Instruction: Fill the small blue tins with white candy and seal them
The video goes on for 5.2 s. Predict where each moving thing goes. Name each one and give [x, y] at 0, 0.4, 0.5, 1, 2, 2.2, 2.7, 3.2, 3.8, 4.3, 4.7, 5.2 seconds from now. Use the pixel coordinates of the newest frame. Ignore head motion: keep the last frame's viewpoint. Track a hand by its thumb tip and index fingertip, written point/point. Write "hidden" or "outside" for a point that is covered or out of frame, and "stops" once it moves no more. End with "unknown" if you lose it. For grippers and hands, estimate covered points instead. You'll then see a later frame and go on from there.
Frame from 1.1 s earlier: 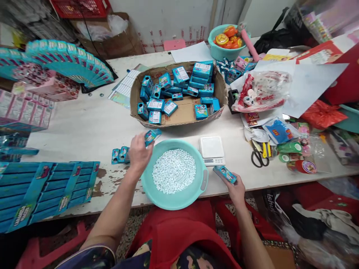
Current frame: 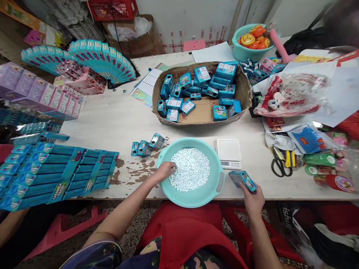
small blue tin: [244, 181] [244, 181] [243, 181] [245, 180] [233, 148] [233, 148] [234, 148] [223, 164] [202, 170] [237, 152] [235, 144] [235, 144]
left hand: [173, 168]/[175, 169] [150, 143]/[153, 142] [151, 144]/[153, 141] [174, 158]/[174, 158] [192, 176]/[191, 176] [194, 175]/[193, 174] [180, 173]/[181, 170] [186, 160]/[185, 165] [190, 152]/[196, 157] [186, 157]/[185, 160] [189, 163]/[186, 165] [196, 162]/[193, 165]
right hand: [240, 182]/[248, 180] [240, 182]/[248, 181] [240, 182]/[248, 181] [243, 181]/[250, 179] [258, 174]/[259, 171] [258, 171]/[258, 169] [235, 152]/[241, 146] [225, 170]/[230, 162] [203, 174]/[205, 167] [236, 156]/[241, 151] [242, 157]/[248, 150] [233, 180]/[232, 178]

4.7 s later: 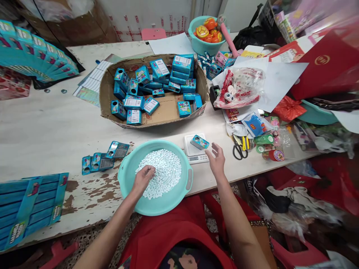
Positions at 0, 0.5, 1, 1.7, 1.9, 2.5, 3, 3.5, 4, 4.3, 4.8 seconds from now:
left hand: [156, 168]/[155, 171] [164, 166]/[163, 169] [173, 157]/[172, 159] [146, 181]/[148, 181] [154, 179]/[153, 178] [186, 145]/[188, 147] [188, 136]/[190, 136] [156, 189]/[156, 189] [185, 148]/[186, 150] [198, 136]/[201, 138] [196, 132]/[200, 131]
right hand: [207, 151]/[212, 144] [203, 174]/[203, 172] [203, 164]/[186, 164] [208, 161]/[208, 157] [163, 198]/[161, 189] [203, 186]/[202, 181] [209, 186]/[207, 182] [205, 185]/[204, 181] [207, 184]/[207, 181] [211, 184]/[210, 181] [209, 182]/[208, 179]

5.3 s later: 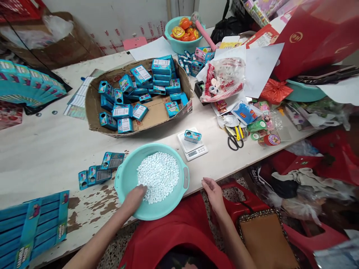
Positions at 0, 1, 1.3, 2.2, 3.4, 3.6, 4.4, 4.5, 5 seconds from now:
small blue tin: [192, 136] [192, 136] [194, 137] [96, 193] [96, 196] stops
teal basin of white candy: [151, 182] [151, 182] [151, 183] [156, 180] [163, 167] [166, 164] [188, 146] stops
left hand: [142, 192]/[144, 192] [157, 175]/[159, 174] [189, 140]/[192, 132] [95, 197]/[81, 194] [137, 174]/[124, 164] [140, 168]/[129, 158] [86, 142]/[87, 137] [81, 136]/[80, 131] [99, 115]/[94, 106]
right hand: [203, 182]/[203, 179] [203, 180]/[203, 177] [188, 181]/[188, 174] [177, 192]/[177, 181] [183, 180]/[183, 169] [186, 175]/[187, 165] [162, 190]/[164, 185] [150, 184]/[152, 178] [136, 165]/[141, 155]

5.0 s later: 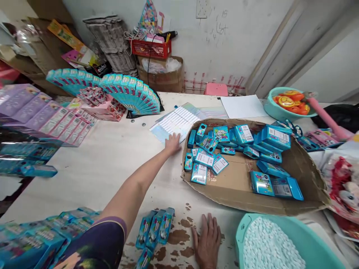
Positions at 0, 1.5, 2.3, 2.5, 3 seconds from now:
holographic sticker sheet with white back: [178, 123] hidden hidden hidden outside
left hand: [180, 144]/[179, 134] outside unknown
right hand: [194, 228]/[202, 215] outside unknown

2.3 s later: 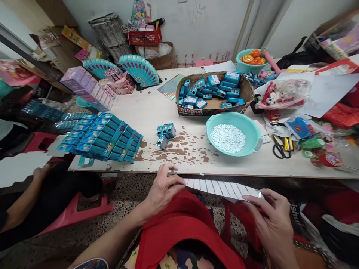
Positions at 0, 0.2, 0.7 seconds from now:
holographic sticker sheet with white back: [219, 189] [211, 193] [179, 165]
left hand: [182, 183]/[184, 184] [185, 179]/[188, 181] [171, 164]/[172, 167]
right hand: [248, 203]/[247, 198] [237, 190]/[236, 187] [200, 162]/[202, 166]

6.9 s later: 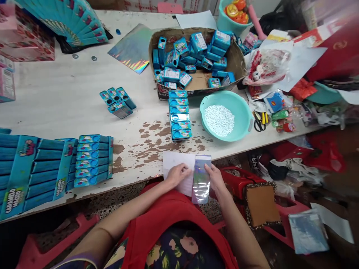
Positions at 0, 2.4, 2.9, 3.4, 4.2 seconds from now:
holographic sticker sheet with white back: [191, 176] [162, 163] [152, 164] [152, 162] [153, 158]
left hand: [190, 170]/[189, 169] [165, 125]/[166, 123] [168, 157]/[172, 154] [166, 150]/[168, 154] [172, 136]/[173, 135]
right hand: [205, 165]/[202, 164] [175, 153]/[176, 156] [175, 152]/[176, 155] [177, 150]/[175, 148] [183, 136]/[183, 139]

